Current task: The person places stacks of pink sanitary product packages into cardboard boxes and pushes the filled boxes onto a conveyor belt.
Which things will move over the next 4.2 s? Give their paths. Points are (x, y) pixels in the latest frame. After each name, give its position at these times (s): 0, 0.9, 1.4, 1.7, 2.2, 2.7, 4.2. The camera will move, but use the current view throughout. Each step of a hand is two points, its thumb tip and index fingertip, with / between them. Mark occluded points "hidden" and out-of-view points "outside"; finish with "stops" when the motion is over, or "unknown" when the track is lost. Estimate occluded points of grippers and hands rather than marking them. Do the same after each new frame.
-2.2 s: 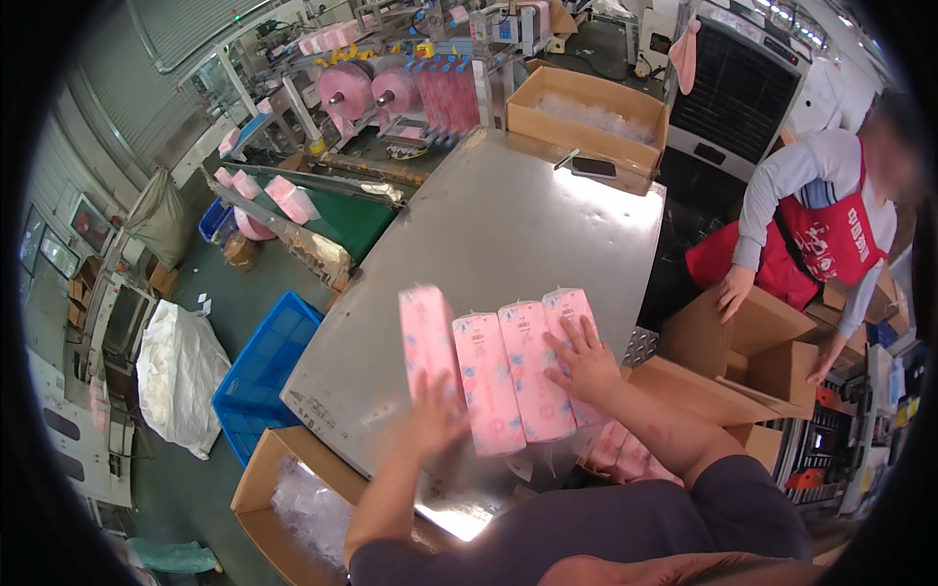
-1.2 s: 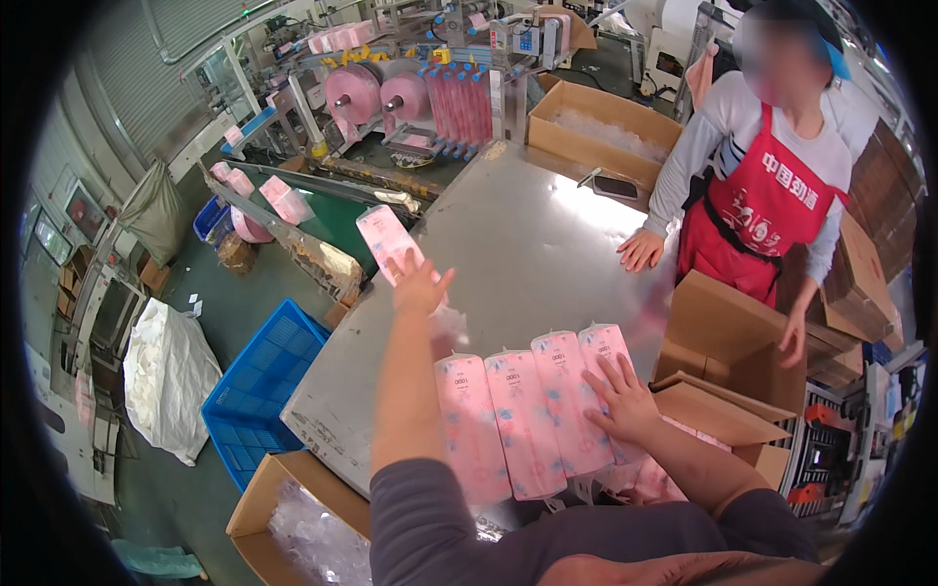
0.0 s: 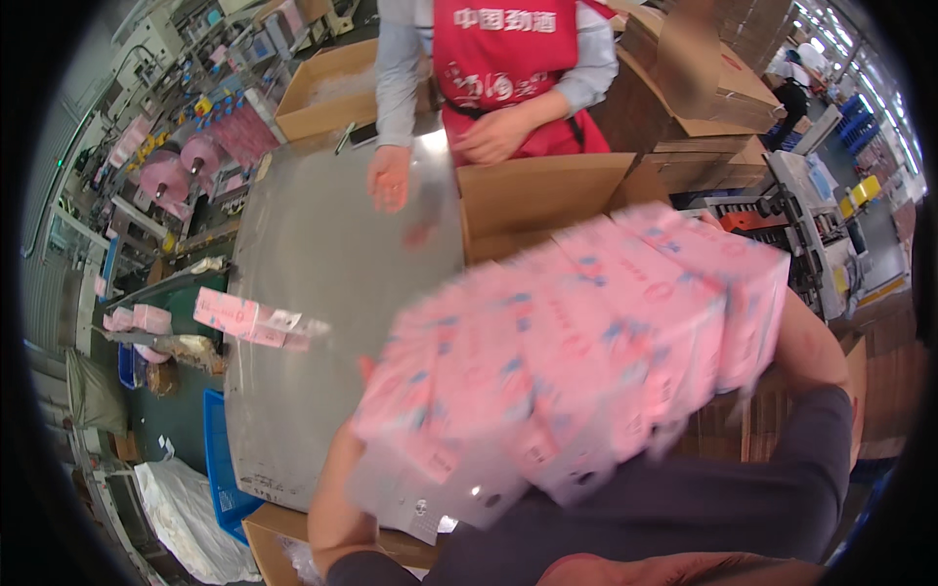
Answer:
row of pink packages: (601, 330) (719, 296) (748, 306) (748, 306) (748, 306) hidden hidden
pink package: (484, 374) (590, 348) (594, 347) (594, 347) hidden hidden hidden
pink package: (410, 388) (573, 342) (571, 350) (571, 350) hidden hidden hidden
cardboard box: (599, 328) (599, 328) (626, 343) (651, 339) (640, 326) (688, 316) (808, 276)
cardboard box: hidden (835, 411) (835, 411) (835, 411) (835, 411) (835, 411) (839, 439)
left hand: (367, 356)/(418, 344) (584, 400)/(588, 357) (528, 360)/(503, 329) (594, 405)/(589, 361) (564, 354)/(518, 326) (594, 347)/(571, 341) (598, 349)/(587, 352)
right hand: (674, 233)/(630, 257) (660, 374)/(651, 341) (694, 328)/(699, 303) (706, 327)/(714, 307) (669, 297)/(678, 269) (672, 334)/(675, 310) (788, 421)/(813, 412)

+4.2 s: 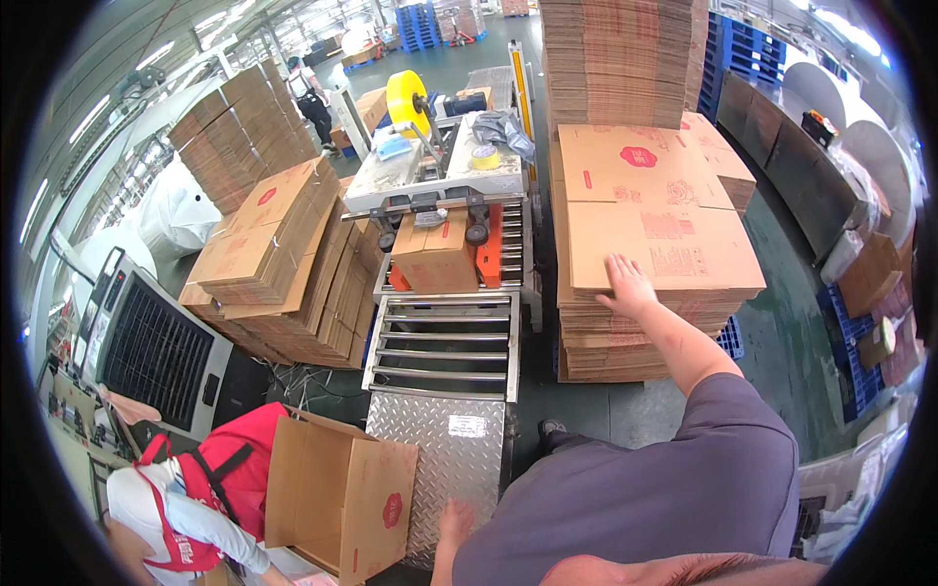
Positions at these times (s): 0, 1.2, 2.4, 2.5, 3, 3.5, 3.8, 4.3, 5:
cardboard box: (652, 208) (428, 519) (430, 483) (422, 480) (431, 518) (424, 447) (433, 446) (461, 446) (433, 540)
left hand: (448, 499)/(455, 499) (446, 575)/(427, 580) (461, 508)/(417, 508) (458, 505)/(415, 516) outside (418, 534)/(420, 532) (441, 530)/(437, 534) (461, 547)/(463, 551) outside
right hand: (601, 297)/(603, 256) (450, 423)/(419, 420) (393, 440)/(372, 437) (427, 436)/(403, 436) (466, 406)/(477, 411) (466, 522)/(456, 520) (441, 349)/(422, 318) (467, 329)/(476, 331) (464, 433)/(440, 400)

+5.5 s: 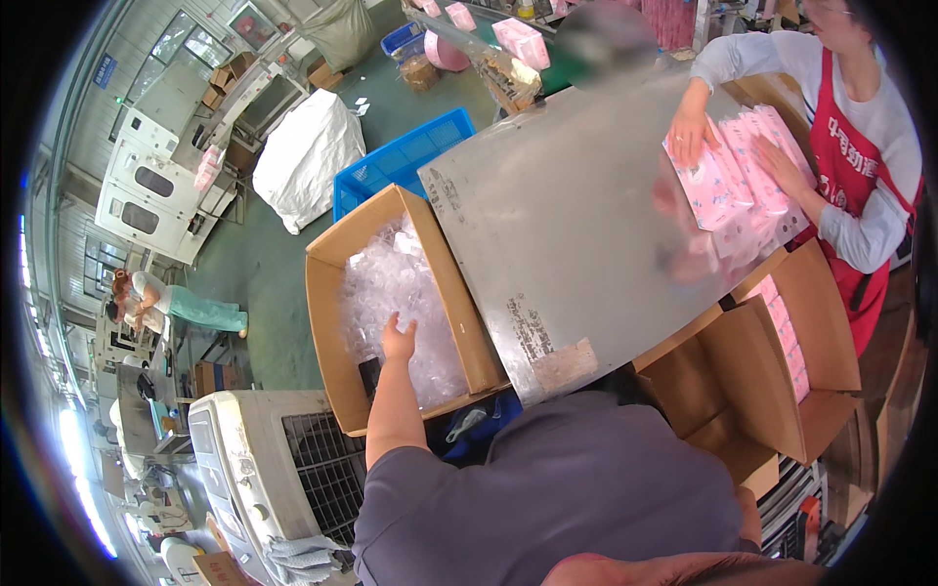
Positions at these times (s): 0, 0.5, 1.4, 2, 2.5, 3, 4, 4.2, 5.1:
cardboard box: (706, 403) (710, 403) (707, 392) (695, 402) (714, 419) (713, 416) (734, 406) stops
clear plastic piece: hidden hidden (402, 350) (646, 352) hidden hidden hidden hidden hidden
pink package: hidden hidden hidden (616, 126) (616, 126) (616, 126) (685, 207) (678, 194) (715, 260)
pair of pink packages: hidden hidden hidden hidden hidden hidden (579, 87) (580, 91) (654, 258)
left hand: (414, 327)/(398, 319) (445, 376)/(448, 341) (392, 352)/(400, 340) (645, 351)/(657, 336) (679, 398)/(672, 395) (682, 400)/(674, 398) (687, 201)/(683, 169) (584, 95)/(537, 78) (632, 256)/(607, 212)
right hand: (723, 487)/(745, 484) (723, 490)/(744, 486) (724, 480)/(743, 472) (710, 486)/(727, 477) (703, 483)/(738, 485) (706, 484)/(736, 485) (689, 243)/(719, 217) (670, 224)/(708, 200) (681, 303)/(723, 275)

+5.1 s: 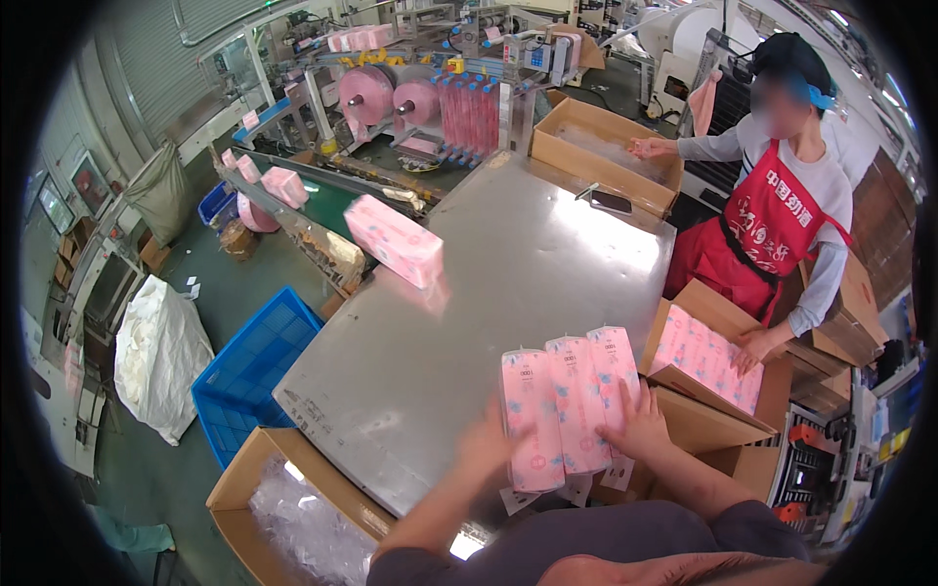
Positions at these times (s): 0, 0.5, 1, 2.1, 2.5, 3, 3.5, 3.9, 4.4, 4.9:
pink package: (616, 388) (612, 378) (615, 382) (616, 392) (793, 413) (710, 482) (698, 477) (695, 472) hidden hidden
pair of pink packages: (554, 413) (548, 413) (550, 416) (538, 420) (705, 429) (667, 477) (656, 473) (658, 463) hidden hidden
pink package: (394, 240) (410, 264) (478, 424) (470, 423) (621, 424) (628, 463) (616, 460) (624, 452) hidden hidden
pink package: (284, 188) (284, 188) (284, 188) (460, 420) (663, 408) (621, 451) (593, 451) (605, 448) hidden hidden
pink package: hidden hidden hidden (420, 268) (420, 268) (420, 268) (420, 268) (464, 307) (578, 366) (590, 348)
pink package: hidden hidden hidden hidden hidden (422, 237) (422, 237) (422, 237) (426, 253) (534, 343)
left hand: (531, 420)/(485, 386) (478, 291)/(459, 277) (497, 442)/(482, 404) (431, 410)/(424, 397) (575, 416)/(571, 396) (604, 475)/(613, 450) (597, 511)/(605, 482) (533, 331)/(516, 312) (506, 273)/(486, 254) (524, 300)/(504, 273)
right hand: (596, 428)/(621, 381) (581, 426)/(586, 384) (579, 433)/(586, 392) (620, 377)/(591, 387) (754, 398)/(729, 403) (685, 486)/(686, 481) (641, 525)/(636, 503) (635, 487)/(630, 468) (570, 405)/(584, 360) (563, 379)/(573, 340)

